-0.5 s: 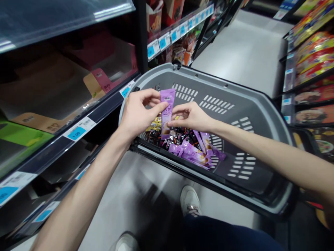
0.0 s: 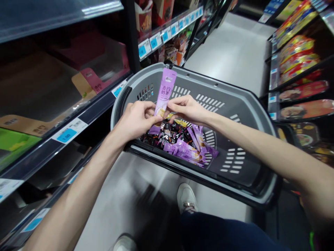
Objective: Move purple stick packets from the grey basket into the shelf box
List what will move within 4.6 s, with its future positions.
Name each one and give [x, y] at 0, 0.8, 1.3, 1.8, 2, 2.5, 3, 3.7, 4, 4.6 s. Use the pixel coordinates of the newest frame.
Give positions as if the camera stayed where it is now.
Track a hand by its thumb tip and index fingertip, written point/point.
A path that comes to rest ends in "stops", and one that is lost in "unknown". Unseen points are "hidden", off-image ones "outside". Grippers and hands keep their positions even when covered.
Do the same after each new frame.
purple milk tea stick packet: [165, 94] [165, 92] [165, 91] [159, 77] [152, 77] [144, 74] [141, 71] [141, 73] stops
purple milk tea stick packet: hidden hidden hidden hidden hidden [169, 123] [167, 138] hidden hidden hidden
left hand: [165, 120]/[160, 118] [164, 116]/[162, 113] [165, 116]/[161, 114] [159, 98]/[155, 99] [157, 97]/[152, 94] [153, 95]/[146, 90] [142, 86]/[146, 86] [141, 92]/[147, 82] [140, 92]/[146, 80] [140, 91]/[145, 80]
right hand: [170, 106]/[163, 111] [184, 145]/[177, 142] [190, 148]/[182, 146] [181, 144]/[175, 141] [165, 138]/[163, 133] [165, 107]/[168, 108] [158, 127]/[163, 127] [165, 152]/[166, 147] stops

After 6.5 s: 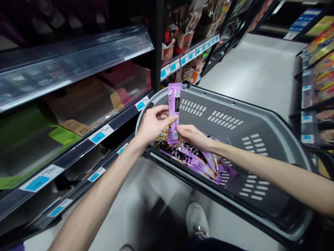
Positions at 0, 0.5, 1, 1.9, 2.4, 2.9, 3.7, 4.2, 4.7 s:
purple milk tea stick packet: [174, 113] [178, 119] [198, 109] [197, 116] [204, 119] [205, 119] [199, 116] [200, 120] [202, 121]
left hand: [181, 117]/[176, 112] [176, 116]/[177, 111] [173, 118]/[176, 116] [179, 120]/[181, 117] [178, 119]/[183, 115] [179, 119]/[181, 115] [174, 118]/[177, 116] [180, 120]/[183, 114] [182, 122]/[183, 117]
right hand: [178, 127]/[169, 136] [171, 140]/[172, 141] [184, 116]/[180, 115] [181, 123]/[176, 120] [179, 127]/[176, 123] [179, 124]/[177, 121] [184, 119]/[176, 121] [179, 128]/[173, 125] [177, 129]/[172, 127]

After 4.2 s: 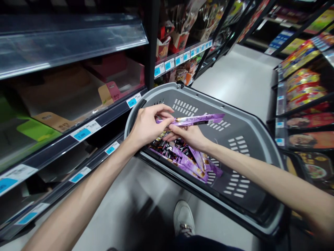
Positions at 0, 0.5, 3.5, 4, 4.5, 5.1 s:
left hand: [172, 119]/[175, 114] [173, 121]/[175, 116] [169, 155]/[167, 154] [175, 161]/[168, 162] [171, 157]/[166, 155] [175, 147]/[175, 144]

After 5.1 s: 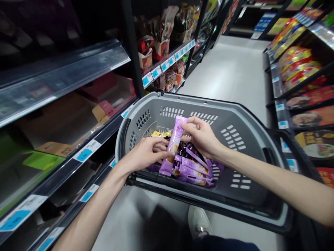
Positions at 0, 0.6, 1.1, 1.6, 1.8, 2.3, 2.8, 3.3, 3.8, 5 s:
purple milk tea stick packet: [173, 146] [169, 140] [168, 140] [168, 143] [168, 144] [168, 144] [168, 142] [169, 142] [168, 142] [169, 140]
left hand: [173, 154]/[173, 150] [170, 143]/[167, 139] [171, 141]/[167, 139] [170, 142]/[166, 141] [170, 142]/[166, 142] [171, 142]/[166, 142] [169, 142]/[166, 142] [169, 141]/[165, 140] stops
right hand: [181, 124]/[185, 124] [173, 148]/[174, 139] [173, 144]/[175, 138] [174, 142]/[174, 137] [173, 143]/[174, 136] stops

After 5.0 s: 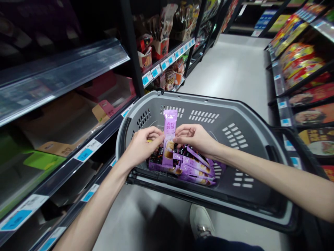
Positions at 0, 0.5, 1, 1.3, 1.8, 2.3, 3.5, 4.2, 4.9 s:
purple milk tea stick packet: [169, 138] [169, 137] [169, 140] [169, 137] [165, 138] [171, 137] [177, 130] [175, 121] [175, 121]
left hand: [167, 137]/[164, 139] [165, 140]/[164, 139] [168, 140]/[163, 138] [173, 146]/[168, 138] [172, 143]/[170, 131] [171, 145]/[175, 135] [164, 134]/[164, 129] [158, 122]/[158, 121] [159, 123]/[158, 121]
right hand: [173, 143]/[175, 136] [174, 142]/[175, 135] [174, 145]/[169, 133] [172, 143]/[170, 136] [171, 152]/[168, 145] [172, 144]/[170, 145] [178, 130]/[179, 132] [186, 121]/[187, 123] [185, 121]/[186, 123]

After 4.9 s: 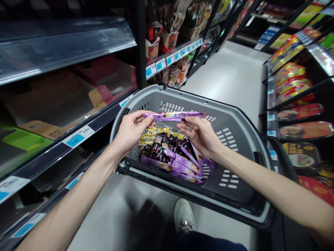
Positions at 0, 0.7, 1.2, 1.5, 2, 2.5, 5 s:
left hand: [159, 116]/[157, 115] [159, 117]/[157, 115] [160, 121]/[158, 115] stops

